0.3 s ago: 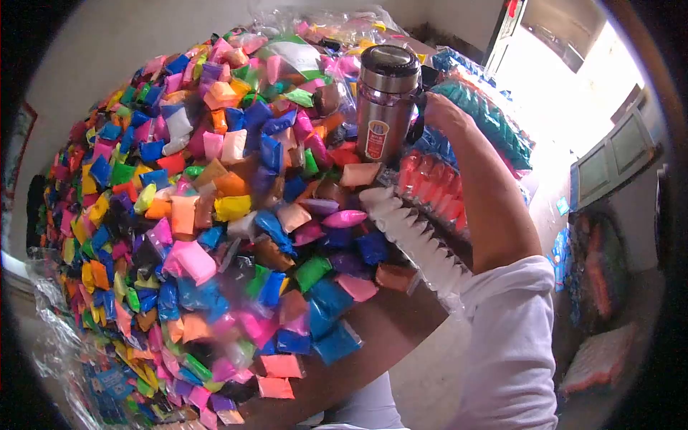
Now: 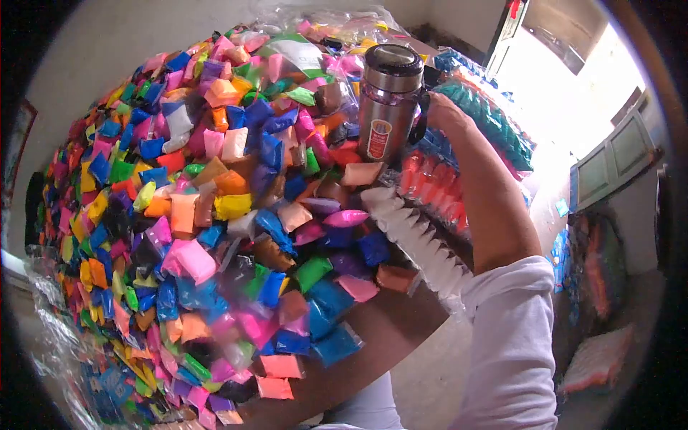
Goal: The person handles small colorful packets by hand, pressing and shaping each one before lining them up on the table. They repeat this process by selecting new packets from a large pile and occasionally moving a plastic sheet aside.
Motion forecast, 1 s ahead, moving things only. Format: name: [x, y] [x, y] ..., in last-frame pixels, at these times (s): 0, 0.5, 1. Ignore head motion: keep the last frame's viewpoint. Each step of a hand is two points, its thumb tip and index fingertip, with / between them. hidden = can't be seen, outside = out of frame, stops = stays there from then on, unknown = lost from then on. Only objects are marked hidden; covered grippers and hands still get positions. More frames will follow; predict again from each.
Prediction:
smartphone: [432, 78] [430, 84] [504, 137]
right hand: [416, 122]/[423, 111] [414, 101]/[443, 73] [521, 196]/[554, 163]

